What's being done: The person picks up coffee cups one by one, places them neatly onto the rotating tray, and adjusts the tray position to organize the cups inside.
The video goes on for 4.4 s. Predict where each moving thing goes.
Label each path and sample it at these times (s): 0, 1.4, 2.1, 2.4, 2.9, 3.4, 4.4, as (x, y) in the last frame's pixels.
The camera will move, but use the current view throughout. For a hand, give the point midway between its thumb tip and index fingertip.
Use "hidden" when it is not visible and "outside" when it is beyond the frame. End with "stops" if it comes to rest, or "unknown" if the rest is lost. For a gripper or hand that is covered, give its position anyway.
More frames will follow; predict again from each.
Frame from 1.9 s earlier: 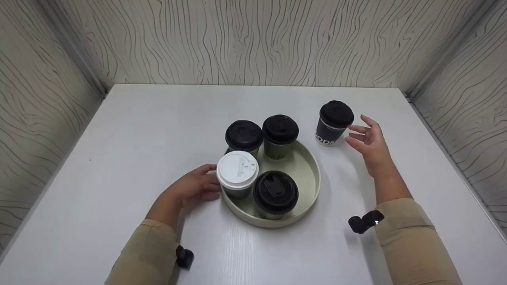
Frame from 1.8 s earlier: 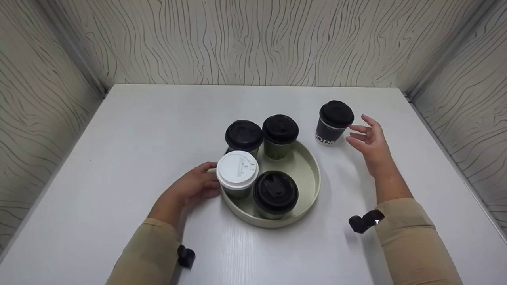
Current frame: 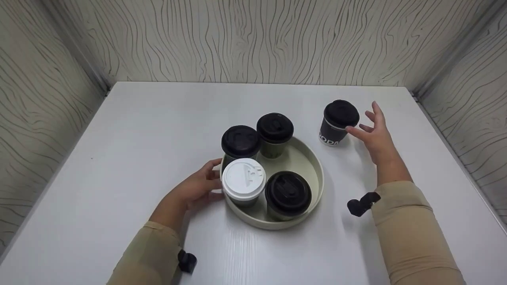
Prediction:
right hand: (366, 121) (351, 122) stops

